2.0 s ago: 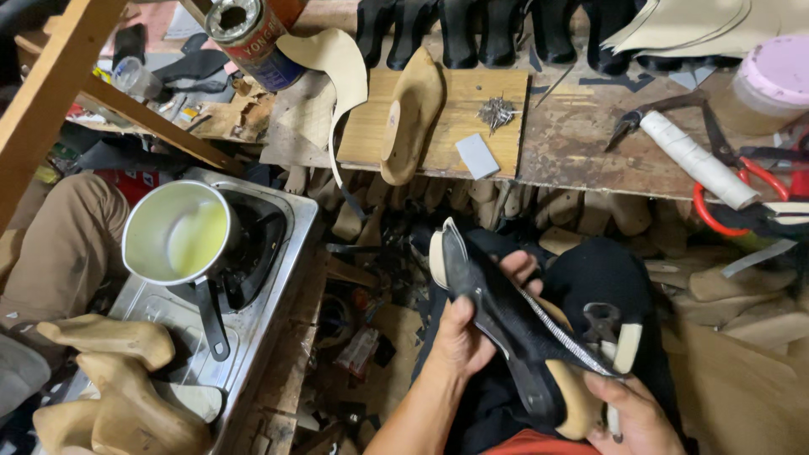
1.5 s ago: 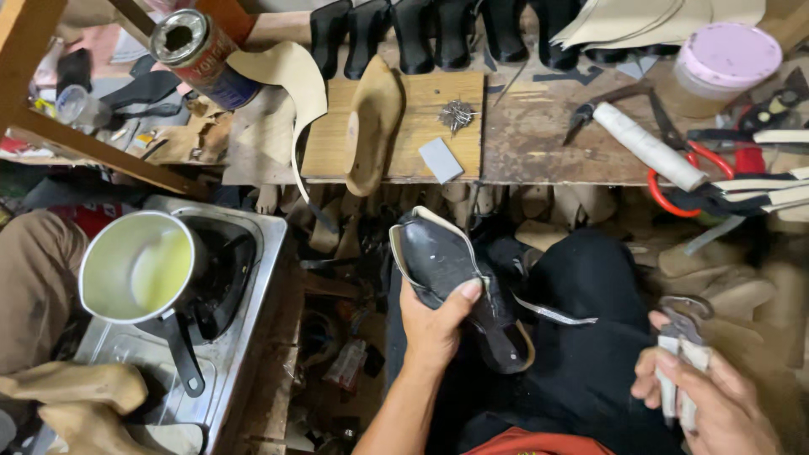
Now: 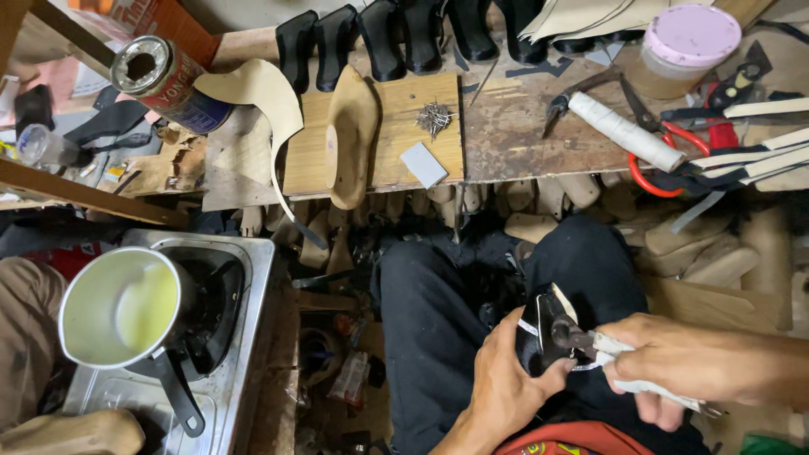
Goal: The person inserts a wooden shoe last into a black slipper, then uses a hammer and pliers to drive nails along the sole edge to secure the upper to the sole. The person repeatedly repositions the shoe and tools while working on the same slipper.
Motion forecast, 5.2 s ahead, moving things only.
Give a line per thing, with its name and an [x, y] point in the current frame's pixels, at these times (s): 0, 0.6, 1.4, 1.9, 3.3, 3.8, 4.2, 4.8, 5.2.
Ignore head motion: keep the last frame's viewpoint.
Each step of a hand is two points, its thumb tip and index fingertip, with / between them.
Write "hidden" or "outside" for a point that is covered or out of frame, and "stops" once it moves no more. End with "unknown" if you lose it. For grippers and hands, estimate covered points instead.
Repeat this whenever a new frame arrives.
black slipper on a wooden last: [546, 335] [511, 333] [529, 316] [557, 319] [566, 334] [566, 340] [559, 345] [569, 353] [581, 352]
lasting pliers with white-wrapped handles: [609, 351] [509, 168] [564, 283] [579, 317] [601, 334] [609, 336] [589, 338] [604, 338] [625, 335]
left hand: [567, 365]/[527, 306] [525, 333]/[506, 297] [549, 323]/[523, 281] [576, 335]/[533, 273] [564, 322]/[547, 278] [568, 319]/[552, 275] [561, 305]/[557, 272] [573, 306]/[575, 271] [582, 312]/[577, 280]
right hand: [619, 374]/[617, 380] [519, 185]/[529, 181] [574, 293]/[554, 284] [628, 339]/[579, 294] [619, 357]/[596, 302] [611, 354]/[591, 307] [596, 361]/[590, 305] [611, 362]/[603, 302] [622, 352]/[611, 310]

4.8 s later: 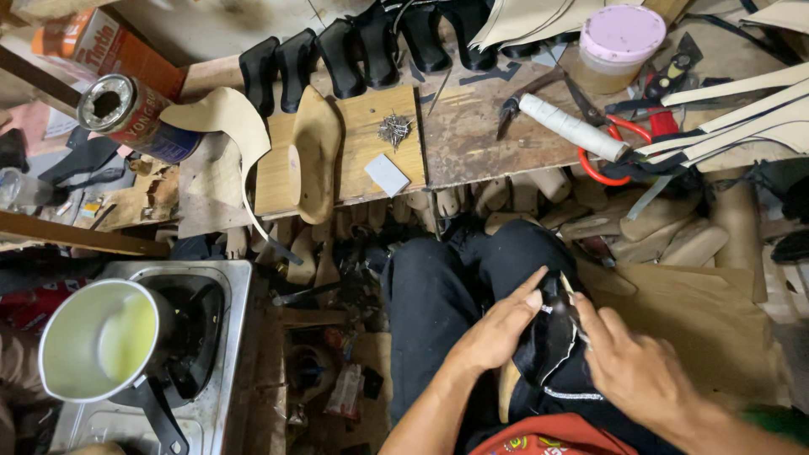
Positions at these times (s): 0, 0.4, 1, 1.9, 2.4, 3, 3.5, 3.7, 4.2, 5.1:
black slipper on a wooden last: [544, 344] [556, 342] [556, 344] [568, 345] [541, 350] [518, 339] [514, 328] [517, 330] stops
lasting pliers with white-wrapped handles: [576, 326] [595, 320] [589, 323] [606, 323] [581, 334] [562, 432] stops
hammer with white-wrapped handle: [561, 123] [561, 123] [561, 123] [561, 123] [561, 123] [561, 123] [556, 111] [683, 281] [557, 303] [618, 362]
left hand: [543, 298]/[544, 264] [553, 302]/[547, 273] [548, 303]/[546, 277] [560, 315]/[553, 287] [547, 285]/[545, 300] [500, 269]/[503, 278] [475, 251]/[503, 265] [475, 254]/[503, 267] [464, 249]/[520, 263] [459, 245]/[523, 259]
right hand: [588, 349]/[576, 291] [597, 338]/[583, 298] [586, 337]/[578, 298] [613, 345]/[594, 313] [581, 350]/[576, 305] [560, 365]/[561, 331] [562, 133]/[570, 100] [603, 249]/[627, 240] [579, 338]/[584, 307] [578, 355]/[575, 315]

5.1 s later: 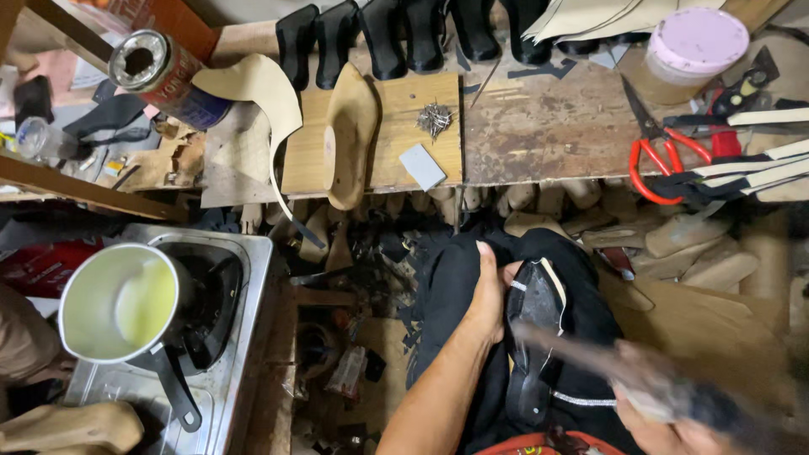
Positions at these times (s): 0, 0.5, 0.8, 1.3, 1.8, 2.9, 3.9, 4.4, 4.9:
black slipper on a wooden last: [533, 339] [533, 337] [533, 340] [517, 343] [525, 326] [566, 322] [566, 323] [528, 289] [531, 297]
lasting pliers with white-wrapped handles: [566, 446] [566, 446] [566, 446] hidden hidden [612, 332] [622, 327] [563, 296] [557, 338]
hammer with white-wrapped handle: [638, 385] [581, 351] [622, 223] [598, 154] stops
left hand: [481, 244]/[545, 265] [485, 242]/[545, 264] [522, 259]/[541, 264] [509, 264]/[495, 284] [531, 303]/[526, 267] [572, 334]/[561, 283] [574, 327]/[561, 278] [509, 304]/[502, 251] [506, 302]/[517, 269]
right hand: [594, 371]/[596, 331] [585, 361]/[598, 328] [614, 249]/[631, 209] [577, 242]/[579, 219] [567, 422]/[561, 398] [634, 363]/[616, 341] [618, 343]/[604, 300] [592, 319]/[562, 260] [565, 351]/[554, 307]

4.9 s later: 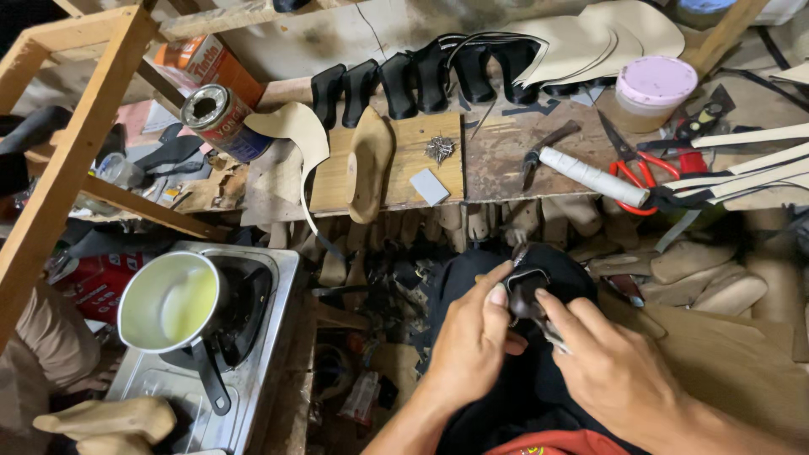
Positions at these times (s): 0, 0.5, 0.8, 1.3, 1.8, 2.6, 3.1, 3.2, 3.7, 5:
black slipper on a wooden last: [523, 291] [541, 307] [527, 299] [545, 314] [523, 313] [530, 332] [526, 334] [529, 339] [526, 341] [517, 347]
lasting pliers with white-wrapped handles: [549, 327] [594, 325] [569, 318] [601, 354] [548, 347] [572, 356] [561, 377] [579, 385] [555, 379] [541, 401]
left hand: [500, 292]/[511, 269] [547, 325]/[537, 280] [516, 307]/[520, 264] [540, 331]/[533, 287] [507, 323]/[515, 288] [510, 339]/[521, 300] [508, 354]/[510, 310] [515, 362]/[513, 313] [506, 364]/[510, 320] [500, 376]/[498, 344]
right hand: [560, 345]/[547, 304] [633, 358]/[581, 298] [577, 336]/[549, 280] [603, 368]/[581, 338] [557, 368]/[538, 314] [581, 376]/[551, 333] [578, 401]/[554, 365] [587, 401]/[569, 383] [578, 403]/[552, 353] [555, 411]/[533, 378]

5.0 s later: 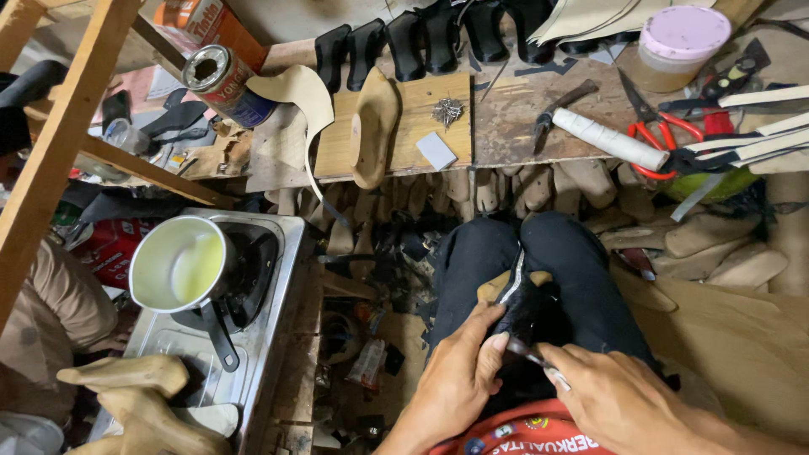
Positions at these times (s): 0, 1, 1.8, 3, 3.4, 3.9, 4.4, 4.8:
black slipper on a wooden last: [521, 313] [508, 308] [492, 301] [525, 301] [531, 300] [536, 303] stops
lasting pliers with white-wrapped handles: [544, 367] [535, 365] [526, 333] [550, 387] stops
hammer with white-wrapped handle: [597, 135] [597, 135] [597, 135] [587, 130] [733, 146] [703, 326] [590, 262] [584, 352]
left hand: [503, 341]/[502, 310] [500, 336]/[488, 314] [475, 297]/[480, 288] [487, 224]/[534, 242] [505, 209]/[545, 243] [512, 214]/[550, 246] [506, 210]/[557, 242] [504, 207]/[558, 240]
right hand: [558, 378]/[536, 346] [544, 381]/[537, 364] [532, 348]/[533, 338] [589, 152]/[597, 121] [687, 194]/[698, 177] [624, 330]/[626, 330] [593, 299]/[602, 265] [610, 382]/[600, 334]

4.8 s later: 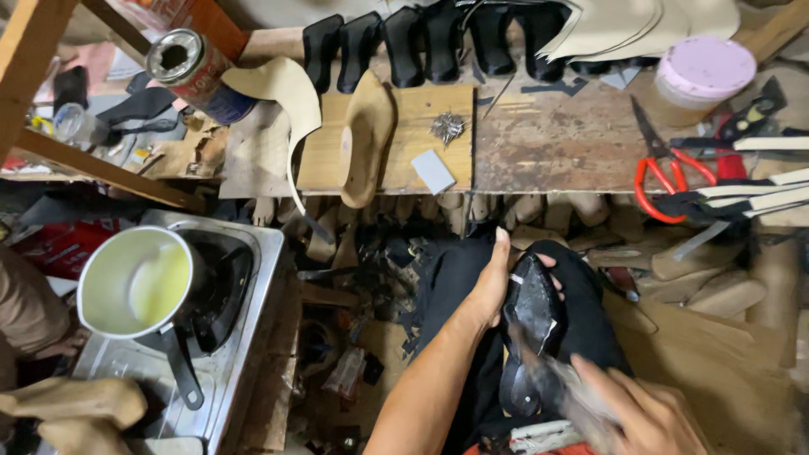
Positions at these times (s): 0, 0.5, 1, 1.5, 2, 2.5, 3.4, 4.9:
black slipper on a wooden last: [531, 329] [529, 331] [527, 333] [525, 335] [518, 336] [505, 287] [481, 250] [527, 366]
hammer with white-wrapped handle: [575, 392] [660, 390] [593, 329] [596, 253] [596, 164] [606, 174] stops
left hand: [498, 229]/[551, 265] [501, 229]/[549, 264] [504, 231]/[550, 265] [505, 234]/[548, 266] [501, 251]/[532, 261] [434, 187]/[480, 177] [410, 207]/[493, 205] [521, 352]/[530, 309]
right hand: [597, 418]/[590, 370] [615, 395]/[631, 356] [594, 358]/[604, 334] [590, 277]/[607, 248] [593, 208]/[599, 173] [581, 325]/[543, 313] [567, 375]/[571, 356] [563, 394]/[568, 382]

